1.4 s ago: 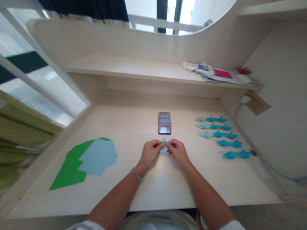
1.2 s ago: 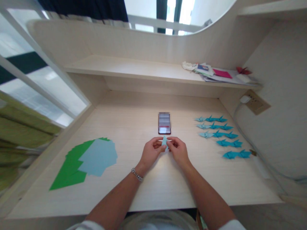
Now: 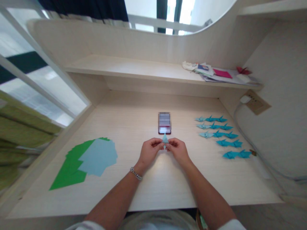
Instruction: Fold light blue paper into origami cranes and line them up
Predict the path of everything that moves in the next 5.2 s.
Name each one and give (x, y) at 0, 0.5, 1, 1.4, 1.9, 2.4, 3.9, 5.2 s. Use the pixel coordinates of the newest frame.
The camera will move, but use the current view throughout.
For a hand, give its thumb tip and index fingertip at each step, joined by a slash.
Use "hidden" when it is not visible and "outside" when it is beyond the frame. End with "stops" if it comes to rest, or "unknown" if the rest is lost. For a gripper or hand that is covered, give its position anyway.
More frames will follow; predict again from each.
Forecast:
light blue folded origami paper: (165, 141) (165, 142) (164, 147) (165, 147) (166, 146) (165, 144) (165, 143) (165, 146)
left hand: (165, 145)/(165, 143) (164, 146)/(165, 145) (165, 146)/(162, 144) (165, 146)/(160, 144) (166, 146)/(162, 141) (164, 143)/(159, 139) (164, 145)/(162, 140) (165, 146)/(161, 143)

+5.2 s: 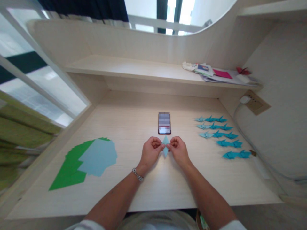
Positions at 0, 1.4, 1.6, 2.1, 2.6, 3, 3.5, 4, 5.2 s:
left hand: (165, 146)/(161, 143) (163, 143)/(161, 140) (163, 143)/(162, 141) (164, 144)/(163, 141) (165, 145)/(165, 143) (165, 147)/(165, 145) stops
right hand: (167, 145)/(171, 142) (169, 144)/(167, 142) (168, 145)/(166, 140) (168, 144)/(166, 141) (168, 145)/(166, 143) stops

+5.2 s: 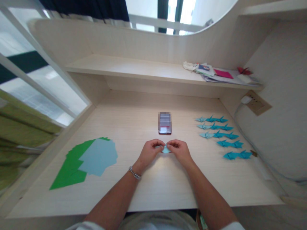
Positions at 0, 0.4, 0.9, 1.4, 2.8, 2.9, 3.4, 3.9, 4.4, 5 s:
left hand: (163, 149)/(165, 146) (165, 148)/(164, 145) (165, 149)/(161, 143) (163, 145)/(162, 140) (165, 146)/(167, 144) (164, 146)/(166, 143) (166, 147)/(166, 146) (165, 149)/(166, 148) (165, 148)/(166, 146) (165, 147)/(165, 145)

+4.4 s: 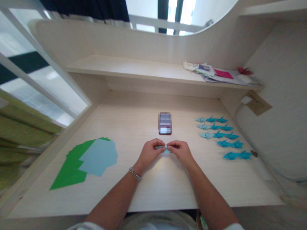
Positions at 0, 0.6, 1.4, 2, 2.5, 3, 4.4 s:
light blue folded origami paper: (166, 150) (166, 150) (166, 150) (166, 150) (165, 150) (165, 142) (164, 144)
left hand: (165, 149)/(166, 147) (166, 148)/(165, 145) (164, 147)/(162, 144) (165, 146)/(165, 142) (164, 147)/(162, 142) (167, 148)/(165, 140) (165, 146)/(165, 141)

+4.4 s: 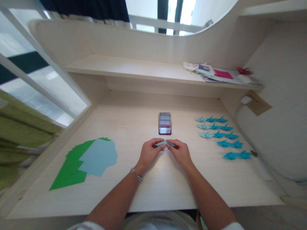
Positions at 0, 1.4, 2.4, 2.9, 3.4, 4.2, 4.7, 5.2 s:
light blue folded origami paper: (164, 144) (166, 151) (166, 149) (165, 149) (167, 150) (167, 143) (166, 147) (166, 149)
left hand: (165, 146)/(164, 141) (165, 149)/(166, 149) (166, 147)/(166, 146) (165, 148)/(163, 145) (165, 147)/(165, 142) (164, 145)/(166, 141) (164, 146)/(165, 144) (164, 148)/(166, 147)

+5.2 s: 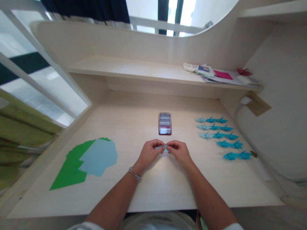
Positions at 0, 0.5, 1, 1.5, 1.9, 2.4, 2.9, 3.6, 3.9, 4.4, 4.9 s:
light blue folded origami paper: (166, 149) (167, 150) (165, 148) (165, 147) (166, 148) (166, 149) (166, 148) (164, 150) (165, 143) stops
left hand: (164, 148)/(166, 147) (165, 148)/(166, 147) (164, 147)/(164, 145) (165, 148)/(164, 145) (165, 148)/(164, 145) (165, 147)/(164, 145) (165, 147)/(163, 143) (163, 147)/(162, 146) (161, 141)/(159, 138) (165, 145)/(164, 144) (164, 144)/(164, 144)
right hand: (167, 148)/(166, 146) (167, 147)/(166, 146) (168, 147)/(166, 145) (167, 148)/(165, 146) (168, 147)/(166, 146) (168, 147)/(169, 146) (169, 147)/(168, 145) (167, 148)/(168, 147) (170, 143)/(169, 141) stops

